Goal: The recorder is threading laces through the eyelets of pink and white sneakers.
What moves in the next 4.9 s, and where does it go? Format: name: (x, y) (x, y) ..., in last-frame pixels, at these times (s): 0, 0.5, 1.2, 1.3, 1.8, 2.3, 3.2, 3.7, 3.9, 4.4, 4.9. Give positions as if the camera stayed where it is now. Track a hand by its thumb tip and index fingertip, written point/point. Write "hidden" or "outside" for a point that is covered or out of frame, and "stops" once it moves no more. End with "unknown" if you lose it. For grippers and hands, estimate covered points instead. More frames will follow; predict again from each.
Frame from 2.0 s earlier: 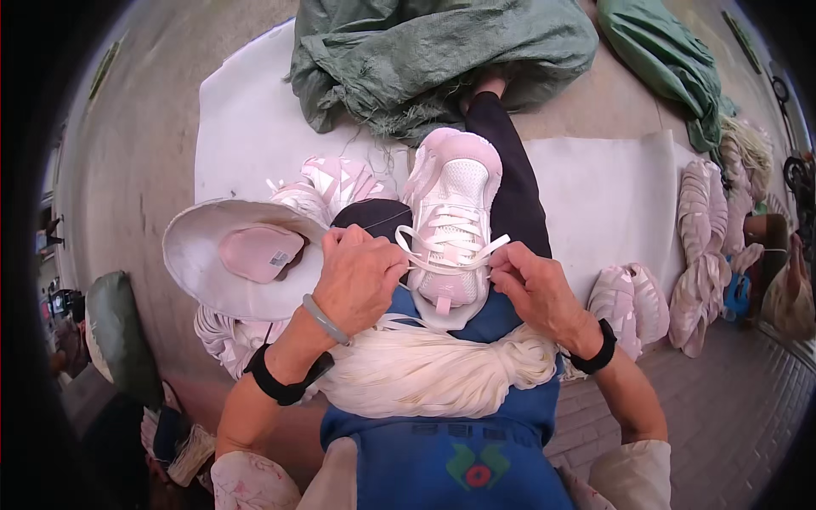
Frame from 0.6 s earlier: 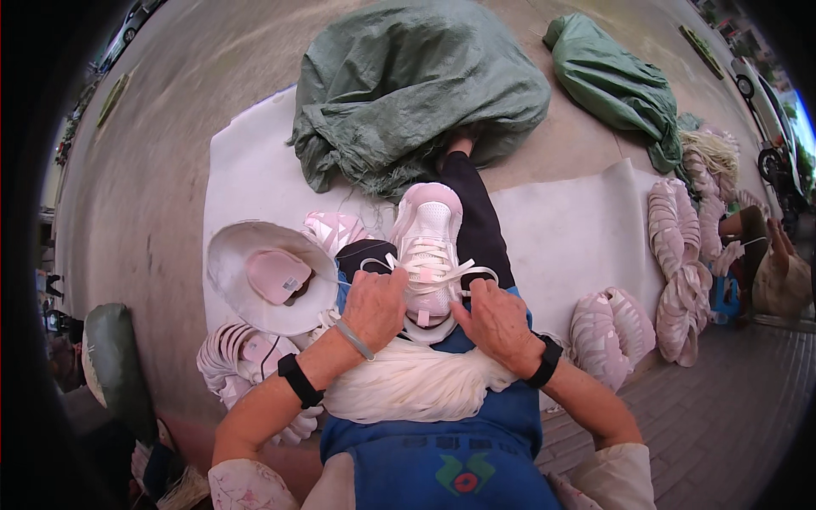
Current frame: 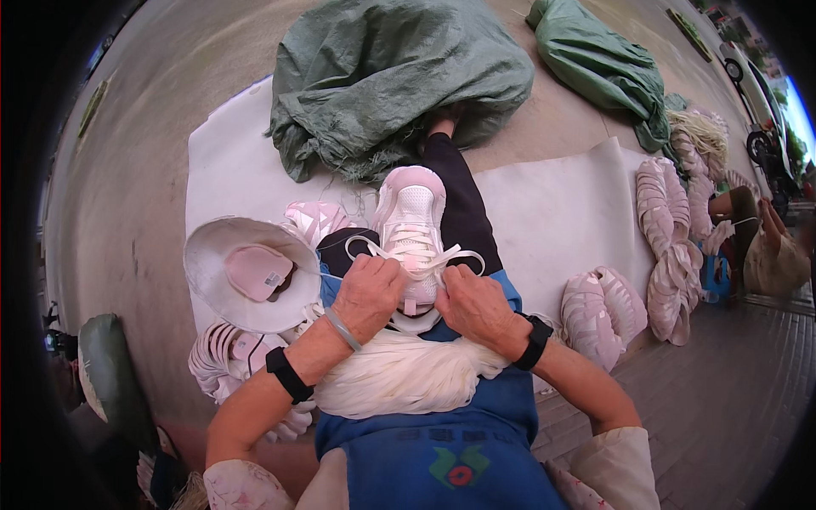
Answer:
white shoelace: (414, 259) (432, 262) (406, 248) (409, 245) (415, 241) stops
left hand: (399, 287)/(401, 282) (422, 255)/(419, 254) (398, 263)/(395, 247) (404, 259)/(400, 249) (368, 250)/(363, 238) (371, 249)/(368, 223) (352, 262)/(354, 225) (335, 268)/(344, 245) (340, 269)/(350, 245) (344, 270)/(354, 242) (372, 269)/(370, 234)
right hand: (445, 293)/(454, 288) (442, 297)/(441, 285) (415, 220)/(415, 231) (417, 217)/(418, 227) (437, 192)/(441, 182) (476, 261)/(491, 242) (539, 282)/(550, 271) (487, 316)/(500, 303) (494, 304)/(510, 287) (498, 315)/(495, 311) (530, 256)/(515, 237)

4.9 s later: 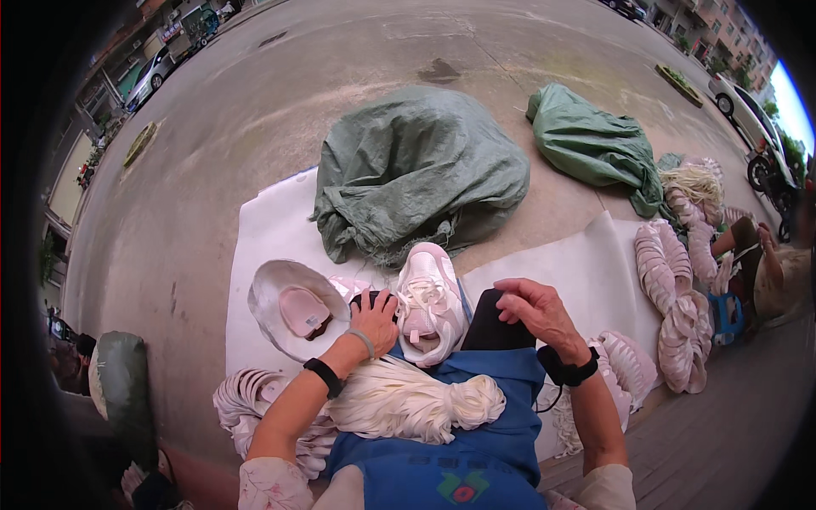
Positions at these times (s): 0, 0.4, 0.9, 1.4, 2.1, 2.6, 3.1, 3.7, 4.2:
left hand: (394, 327)/(394, 300) (404, 322)/(402, 294) (409, 321)/(406, 294) (394, 326)/(393, 297) (391, 329)/(391, 299) (390, 327)/(390, 299) (401, 327)/(401, 299) (387, 322)/(389, 295) (297, 315)/(296, 301)
right hand: (507, 300)/(497, 289) (442, 399)/(448, 392) (464, 415)/(456, 381) (465, 458)/outside (644, 499)/outside unknown

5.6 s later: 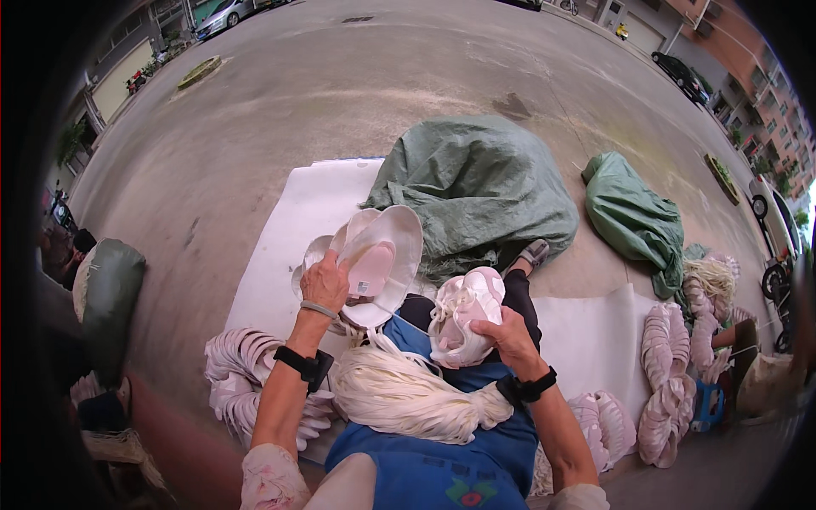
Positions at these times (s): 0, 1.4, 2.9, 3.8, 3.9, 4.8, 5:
laced pink and white sneaker upper: (379, 265) (363, 291) (376, 285) stops
left hand: (344, 263)/(334, 261) (317, 293)/(313, 282) (452, 325)/(431, 293) (459, 329)/(439, 295) (460, 330)/(440, 296) (455, 368)/(471, 322) (449, 376)/(470, 330)
right hand: (473, 324)/(473, 311) (474, 306)/(474, 284) (463, 362)/(480, 316) (475, 326)/(481, 309) (475, 327)/(481, 309) (475, 349)/(490, 319) (476, 354)/(486, 323)

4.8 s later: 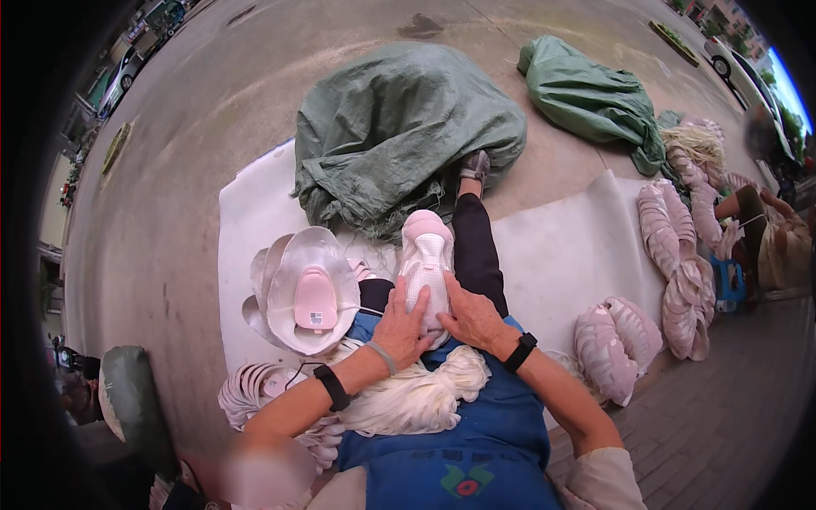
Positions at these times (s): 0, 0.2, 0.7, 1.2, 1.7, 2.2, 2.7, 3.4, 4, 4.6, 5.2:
white shoelace: hidden hidden hidden hidden hidden hidden hidden hidden (488, 382) (522, 354) (717, 313)
left hand: (430, 341)/(427, 288) (427, 352)/(428, 297) (429, 344)/(437, 296) (428, 326)/(427, 294) (413, 346)/(419, 296) (432, 361)/(432, 339) (453, 405)/(454, 355) (452, 417)/(476, 376) (452, 416)/(481, 390) (465, 411)/(475, 361) (444, 402)/(435, 360)
right hand: (442, 315)/(449, 275) (446, 320)/(446, 281) (449, 310)/(449, 277) (447, 315)/(451, 281) outside (562, 487)/outside (493, 366)/(491, 357) (500, 378)/(499, 374) (502, 385)/(495, 380) (543, 341)/(543, 350) (758, 315)/(755, 314)

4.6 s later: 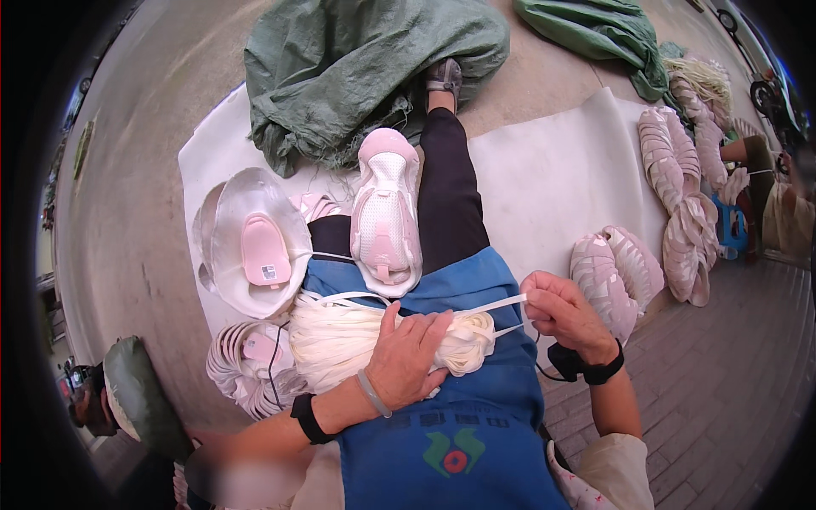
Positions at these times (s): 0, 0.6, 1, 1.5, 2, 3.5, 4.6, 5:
bundle of white shoelaces: (386, 340) (376, 340) (408, 337) (403, 347) stops
white shoelace: (507, 303) (725, 261) (680, 230) (374, 246) (397, 261) (362, 212) (382, 272) (353, 277)
left hand: (443, 370)/(450, 313) (417, 362)/(402, 311) (493, 369)/(487, 327) (330, 250)/(383, 182) (345, 207)/(336, 213) (375, 242)/(365, 238) (284, 266)/(289, 256) (355, 299)/(359, 288)
right hand: (535, 287)/(534, 299) (768, 275)/(764, 273) (711, 188)/(710, 192) (417, 351)/(423, 358) (464, 246)/(476, 243) (417, 239)/(429, 237) (479, 217)/(482, 220) (349, 279)/(351, 282)

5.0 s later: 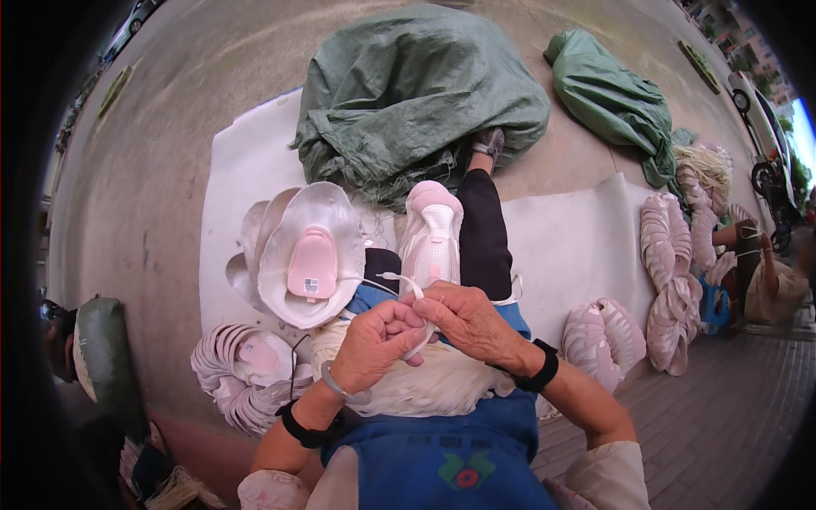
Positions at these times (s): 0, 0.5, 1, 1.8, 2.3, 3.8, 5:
white shoelace: (418, 306) (441, 304) (424, 302) (423, 314) (421, 316) (453, 306) (420, 318)
left hand: (416, 324)/(418, 316) (392, 269)/(407, 264) (105, 330)/(101, 309) (427, 246)/(423, 240) (428, 246)/(429, 242) (425, 245)/(421, 241) (423, 247)/(421, 240)
right hand: (421, 306)/(414, 310) (433, 339)/(433, 336) (629, 233)/(613, 241) (455, 249)/(457, 246) (453, 251)/(457, 251) (444, 246)/(443, 240) (453, 249)/(450, 246)

